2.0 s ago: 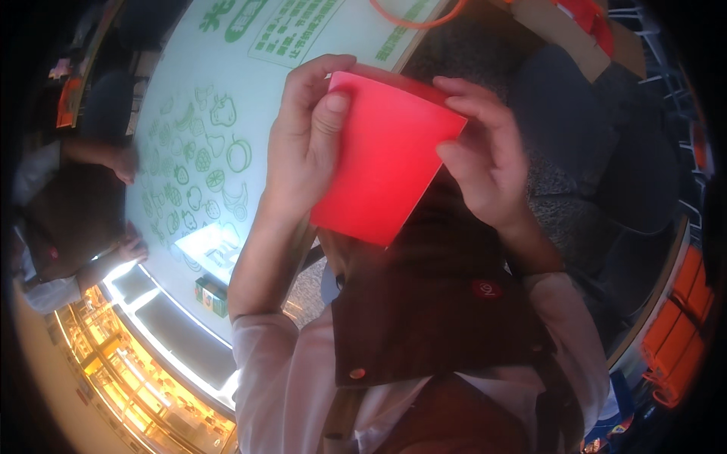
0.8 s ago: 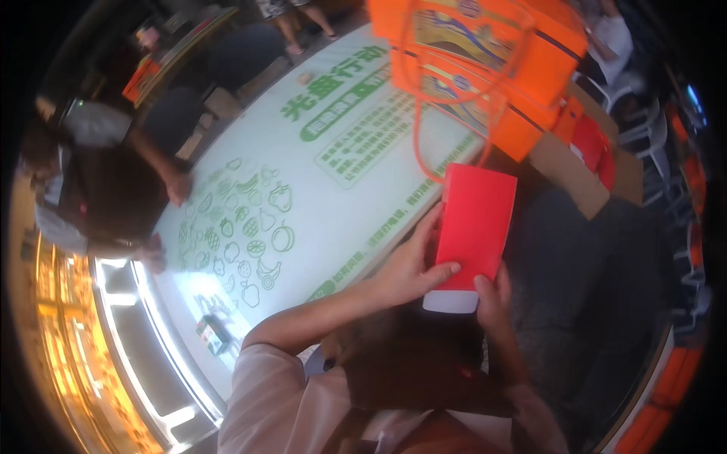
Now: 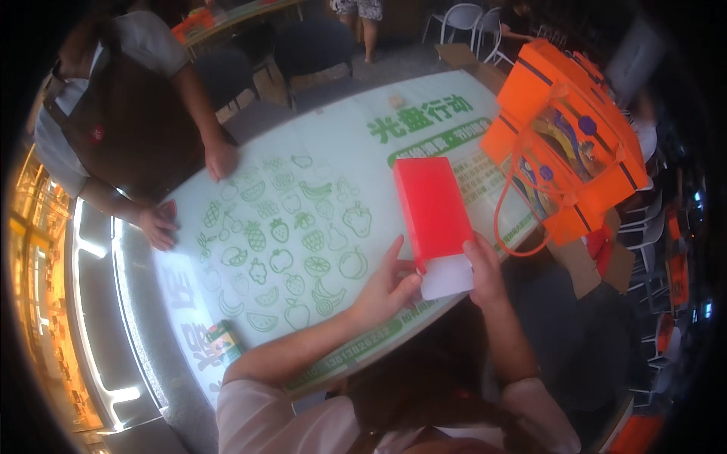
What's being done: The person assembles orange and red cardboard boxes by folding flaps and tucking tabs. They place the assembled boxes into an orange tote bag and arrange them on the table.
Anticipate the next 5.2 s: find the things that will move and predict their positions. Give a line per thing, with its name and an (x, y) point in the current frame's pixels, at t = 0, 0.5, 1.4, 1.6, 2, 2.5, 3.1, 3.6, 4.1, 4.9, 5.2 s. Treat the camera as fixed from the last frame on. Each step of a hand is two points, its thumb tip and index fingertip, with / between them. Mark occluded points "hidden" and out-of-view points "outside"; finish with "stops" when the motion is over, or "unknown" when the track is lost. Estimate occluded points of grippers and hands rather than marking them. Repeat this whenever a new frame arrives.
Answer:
small red cardboard box: (434, 221) (447, 170) (466, 209) (556, 264) (568, 291) (573, 283) (617, 218) stops
left hand: (422, 280)/(401, 240) (421, 288)/(405, 249) (412, 287)/(400, 250) (416, 285)/(403, 254) (458, 267)/(447, 254) (490, 245)/(484, 240) (483, 249)/(482, 237) (494, 245)/(491, 237) (482, 229)/(475, 232) (474, 177)/(466, 176) (464, 89)/(457, 93)
right hand: (470, 241)/(459, 228) (459, 201)/(466, 185) (496, 252)/(486, 241) (557, 308)/(554, 291) (570, 323)/(569, 314) (566, 299)/(566, 293) (585, 230)/(592, 232) (575, 255)/(573, 248) (487, 310)/(487, 305) (557, 271)/(549, 270) (591, 206)/(579, 204)

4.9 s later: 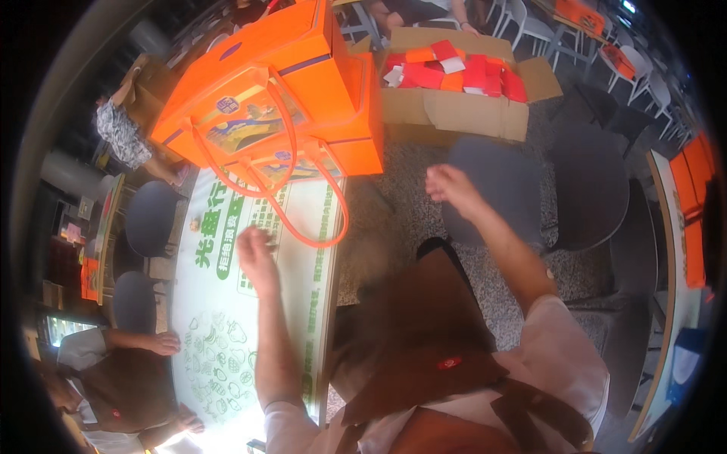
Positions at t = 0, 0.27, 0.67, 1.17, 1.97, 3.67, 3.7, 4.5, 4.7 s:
stack of two orange gift boxes with handles: (273, 102) (273, 102) (278, 104) (298, 119) (327, 133) (471, 183) (479, 186) (509, 192) (521, 192)
left hand: (255, 230)/(258, 228) (197, 179)/(207, 175) (209, 165)/(224, 152) (213, 166)/(225, 148) (237, 205)/(243, 186) (356, 182)/(354, 164) (359, 180)/(357, 163) (394, 156)/(410, 154) (414, 157)/(433, 159)
right hand: (431, 171)/(427, 175) (393, 85)/(390, 93) (384, 69)/(371, 81) (423, 85)/(402, 89) unknown

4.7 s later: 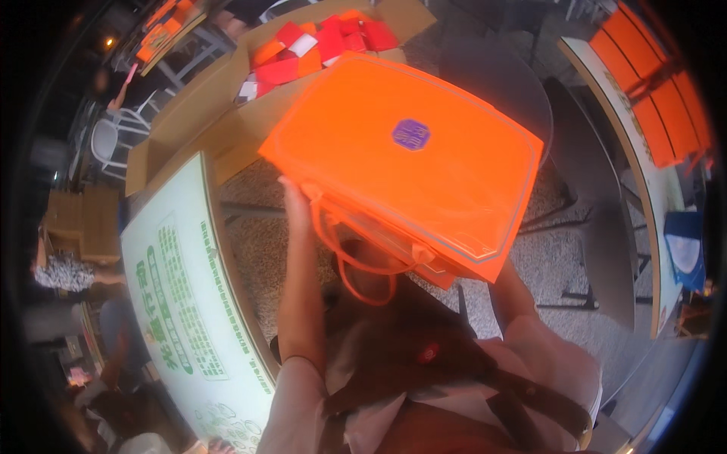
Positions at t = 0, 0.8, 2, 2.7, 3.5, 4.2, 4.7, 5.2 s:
stack of two orange gift boxes with handles: (403, 168) (425, 148) stops
left hand: (280, 179)/(305, 165) (344, 169)/(326, 159) (311, 249)/(291, 221) outside unknown

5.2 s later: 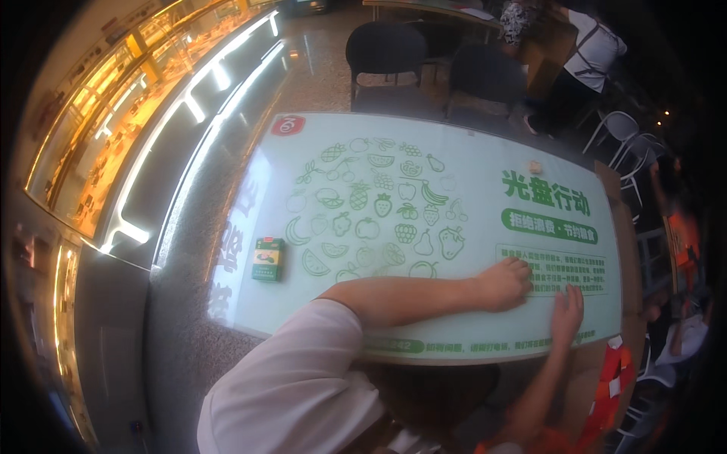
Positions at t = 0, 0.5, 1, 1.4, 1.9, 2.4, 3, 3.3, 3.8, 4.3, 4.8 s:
left hand: (520, 302)/(521, 292) (521, 298)/(520, 289) (513, 293)/(522, 283) (510, 295)/(518, 283) (512, 296)/(519, 286) (503, 289)/(515, 278) (500, 285)/(511, 273) (499, 283)/(511, 272) (499, 282)/(512, 270) (499, 285)/(509, 274) (507, 293)/(515, 281)
right hand: (561, 296)/(570, 288) (571, 293)/(574, 288) (563, 294)/(566, 290) (562, 295)/(564, 291) (561, 296)/(562, 295) (561, 292)/(558, 296) (560, 287)/(557, 289) (559, 286)/(555, 290) (561, 286)/(556, 289) (555, 288)/(553, 291) (563, 292)/(561, 294)

